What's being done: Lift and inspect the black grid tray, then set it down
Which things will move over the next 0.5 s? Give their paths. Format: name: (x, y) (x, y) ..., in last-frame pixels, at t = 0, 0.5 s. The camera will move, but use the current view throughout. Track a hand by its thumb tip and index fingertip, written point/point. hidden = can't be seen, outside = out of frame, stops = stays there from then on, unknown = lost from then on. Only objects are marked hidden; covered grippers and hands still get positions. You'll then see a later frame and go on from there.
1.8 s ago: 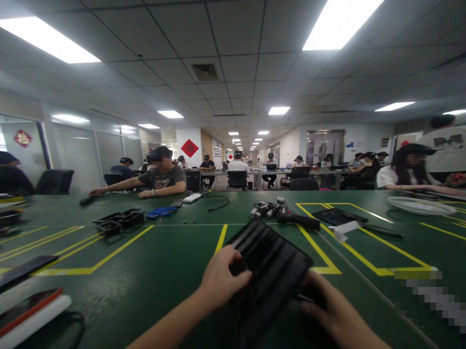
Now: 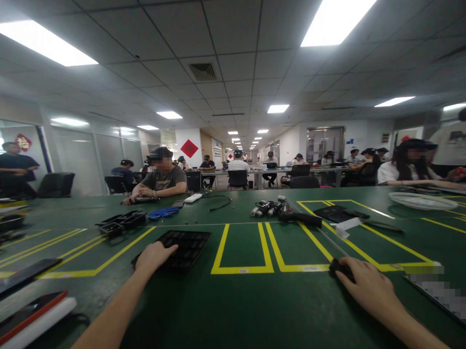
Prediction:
left hand: (177, 242)/(169, 251) (177, 253)/(168, 254)

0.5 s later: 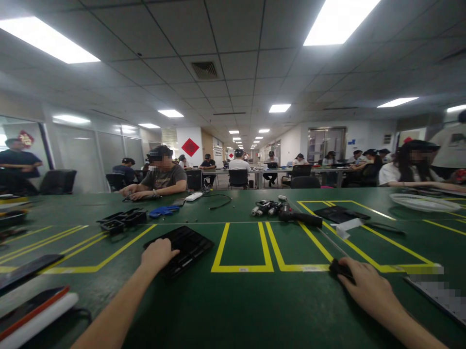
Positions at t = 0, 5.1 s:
right hand: (343, 273)/(339, 266) (333, 255)/(333, 252)

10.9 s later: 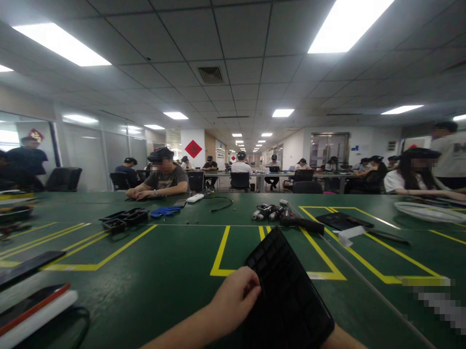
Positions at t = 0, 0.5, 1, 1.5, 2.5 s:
black grid tray: (285, 294) (286, 294) (255, 261) (162, 247) (163, 248)
left hand: (256, 291)/(259, 292) (260, 295)/(257, 282) (236, 262)/(230, 255) (173, 243)/(162, 251) (187, 224)/(186, 225)

